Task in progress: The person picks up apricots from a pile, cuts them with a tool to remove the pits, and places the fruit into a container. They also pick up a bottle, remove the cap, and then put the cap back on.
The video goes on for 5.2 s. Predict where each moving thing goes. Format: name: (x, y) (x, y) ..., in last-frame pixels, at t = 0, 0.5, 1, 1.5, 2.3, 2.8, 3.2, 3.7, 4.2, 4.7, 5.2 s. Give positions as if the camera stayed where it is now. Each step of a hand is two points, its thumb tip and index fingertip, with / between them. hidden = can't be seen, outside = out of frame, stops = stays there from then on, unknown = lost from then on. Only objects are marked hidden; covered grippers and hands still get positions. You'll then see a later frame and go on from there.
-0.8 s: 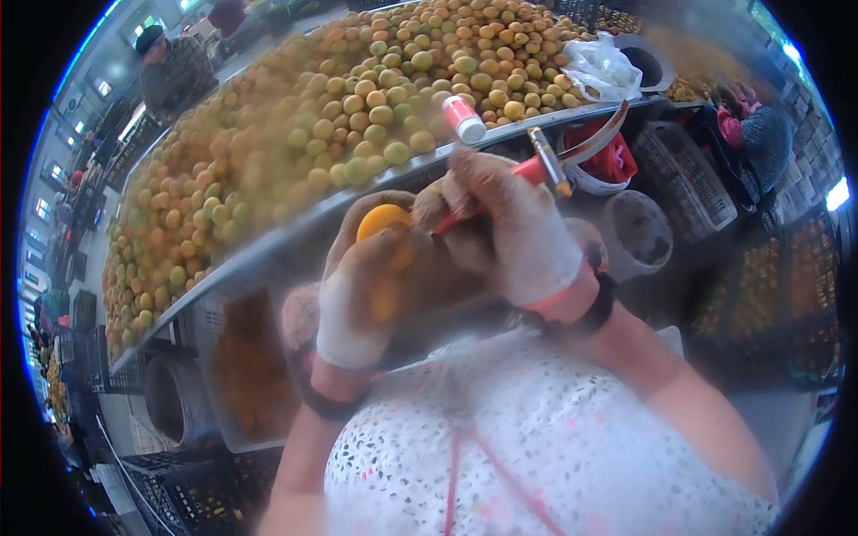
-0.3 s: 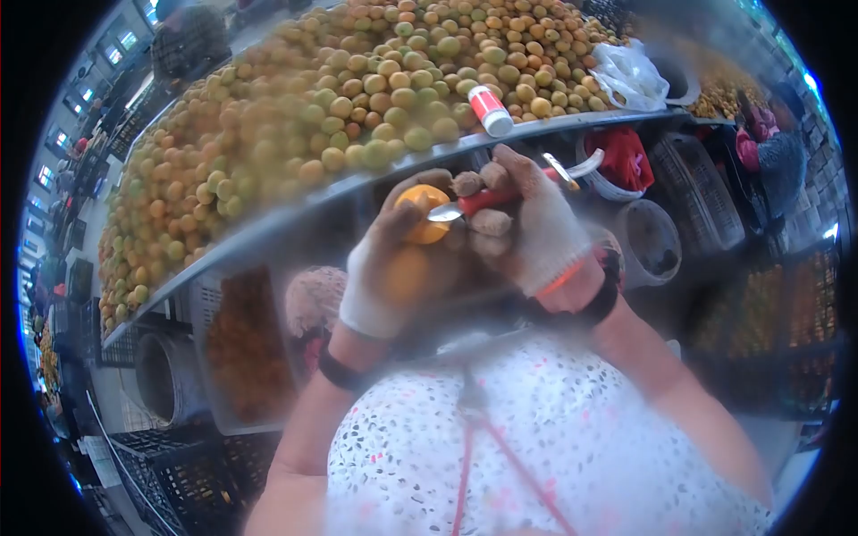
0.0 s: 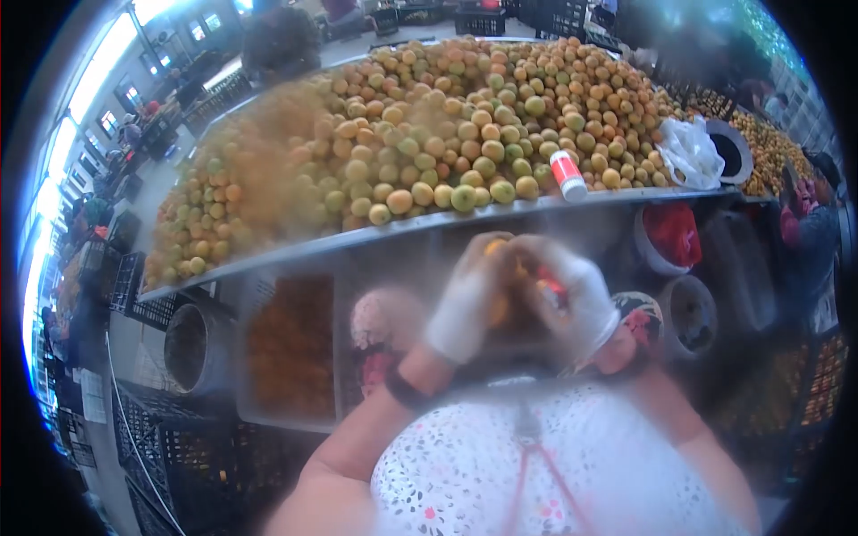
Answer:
peeled orange apricot: (497, 252) (442, 259) (387, 266) hidden hidden hidden hidden hidden hidden hidden hidden
red-handled peeling and pitting tool: (550, 288) (541, 313) (533, 274) (528, 254) (515, 234) (527, 224) (531, 273) (551, 297) (531, 287) (589, 285) (544, 295)
yellow-orange apricot: hidden hidden hidden hidden hidden (404, 207) (472, 256) (502, 292) (515, 288) (544, 279) (516, 266)
left hand: (498, 246)/(509, 240) (501, 276)/(514, 266) (388, 259)/(394, 250) (283, 169)/(275, 153) (328, 161)/(331, 138) (383, 190)/(406, 183) (462, 282)/(468, 218) (515, 317)/(504, 249) (539, 305)/(520, 249) (544, 310)/(542, 225) (528, 290)/(516, 231)
right hand: (535, 271)/(527, 244) (507, 312)/(507, 271) (526, 260)/(532, 244) (532, 264)/(535, 258) (517, 245)/(523, 232) (518, 232)/(515, 226) (527, 295)/(525, 274) (544, 325)/(550, 306) (514, 308)/(517, 296) (596, 292)/(586, 337) (548, 334)/(544, 324)

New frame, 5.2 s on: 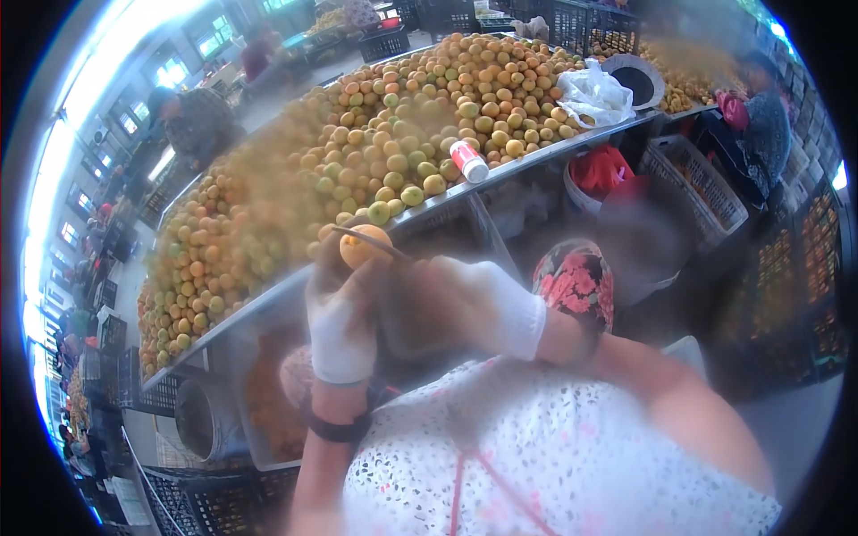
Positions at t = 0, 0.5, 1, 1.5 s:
red-handled peeling and pitting tool: (409, 264) (409, 257) (423, 261) (437, 264)
yellow-orange apricot: (366, 248) (373, 239) (392, 230) (392, 228)
left hand: (371, 261)/(366, 222) (375, 240)/(377, 212) (367, 231)/(409, 231) (385, 239)/(401, 222)
right hand: (418, 294)/(425, 289) (422, 292)/(437, 281) (429, 284)/(439, 273) (429, 285)/(443, 277)

